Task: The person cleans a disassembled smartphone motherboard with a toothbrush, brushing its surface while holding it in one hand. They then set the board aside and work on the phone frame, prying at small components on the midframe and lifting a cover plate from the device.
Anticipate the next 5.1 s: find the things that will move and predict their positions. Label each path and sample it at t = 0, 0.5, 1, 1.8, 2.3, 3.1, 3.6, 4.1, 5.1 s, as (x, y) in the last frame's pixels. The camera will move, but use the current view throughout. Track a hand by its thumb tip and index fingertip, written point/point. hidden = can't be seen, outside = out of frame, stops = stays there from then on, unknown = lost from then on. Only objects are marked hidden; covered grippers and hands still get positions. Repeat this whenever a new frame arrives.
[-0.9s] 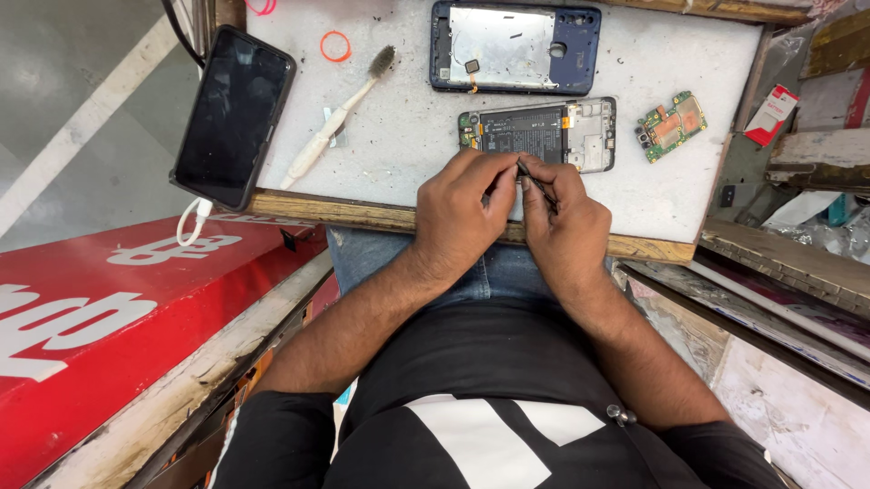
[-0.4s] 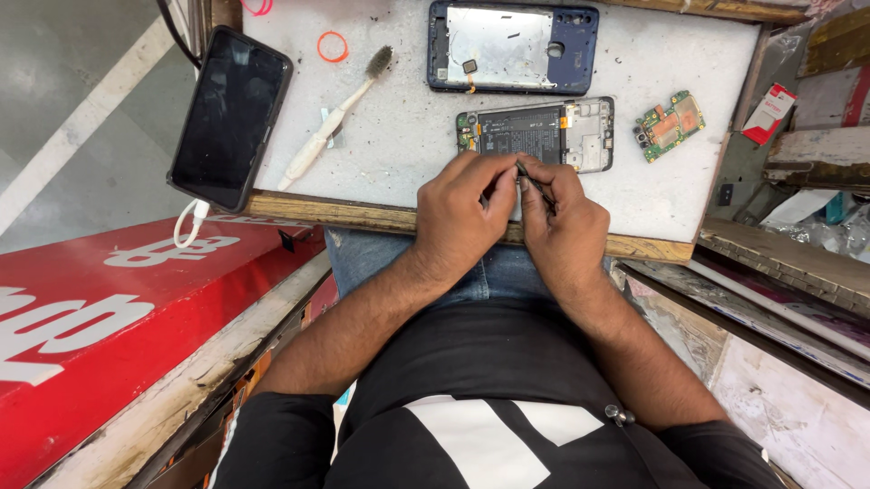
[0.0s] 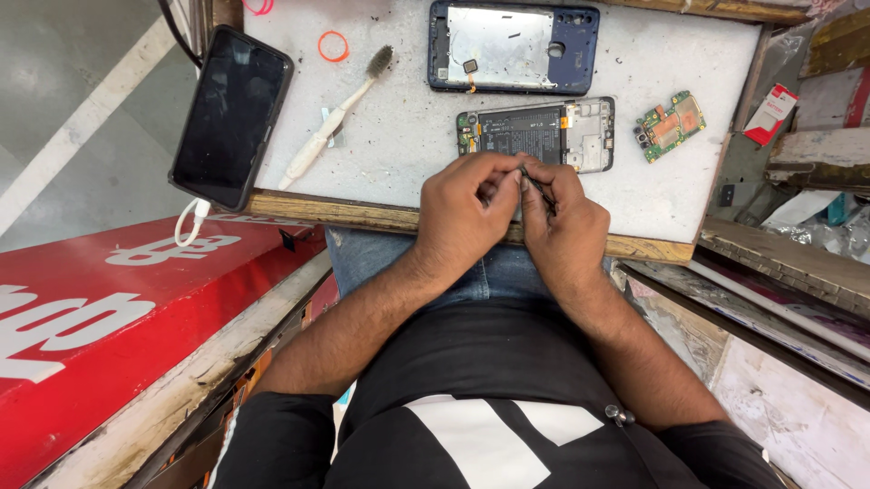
white toothbrush: (336, 118) (336, 118) (349, 111) (482, 165) (508, 186) (512, 194) (510, 189) (510, 193) (319, 96)
small black phone module: (538, 187) (539, 187) (543, 176) (554, 178) (563, 183) (564, 184) (568, 186) (566, 188) (503, 101)
left hand: (515, 175)/(515, 166) (513, 173)/(511, 171) (381, 110)/(372, 82) (481, 195)/(502, 145) (480, 201)/(519, 154) (494, 214)/(528, 168) (496, 217)/(530, 166) (497, 214)/(530, 170) (452, 155)/(453, 121)
right hand: (525, 182)/(533, 168) (525, 182)/(533, 168) (532, 174)/(533, 160) (543, 177)/(547, 172) (549, 180)/(556, 172) (550, 180)/(554, 171) (551, 178)/(557, 172) (550, 179)/(556, 173) (543, 93)/(525, 77)

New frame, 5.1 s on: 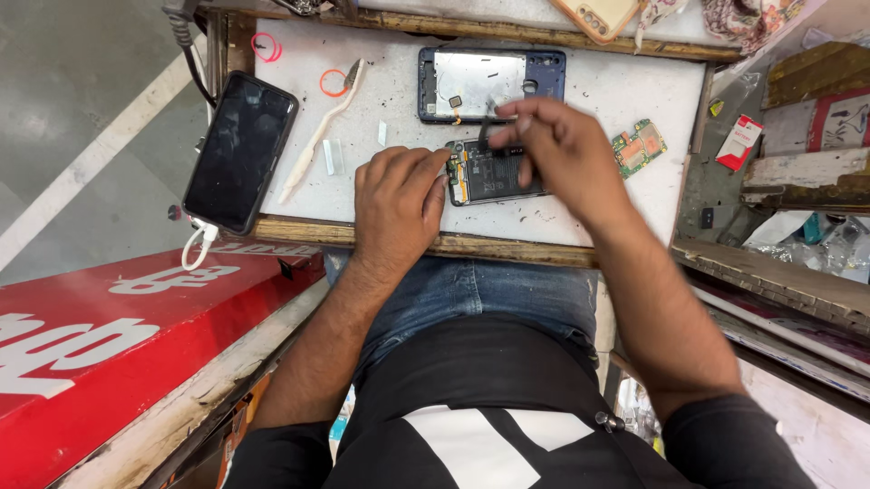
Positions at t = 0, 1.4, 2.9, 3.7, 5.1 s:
small black phone module: (487, 132) (479, 102) stops
phone midframe with battery: (518, 166) (523, 172) (523, 174) (515, 179) (488, 180)
left hand: (442, 183)/(443, 151) (445, 185)/(448, 159) (483, 137)/(488, 101) (451, 165)/(447, 155) (375, 139)/(361, 114)
right hand: (523, 125)/(507, 112) (454, 204)/(480, 177) (601, 191)/(604, 186) (587, 188)/(587, 169) (581, 185)/(578, 172)

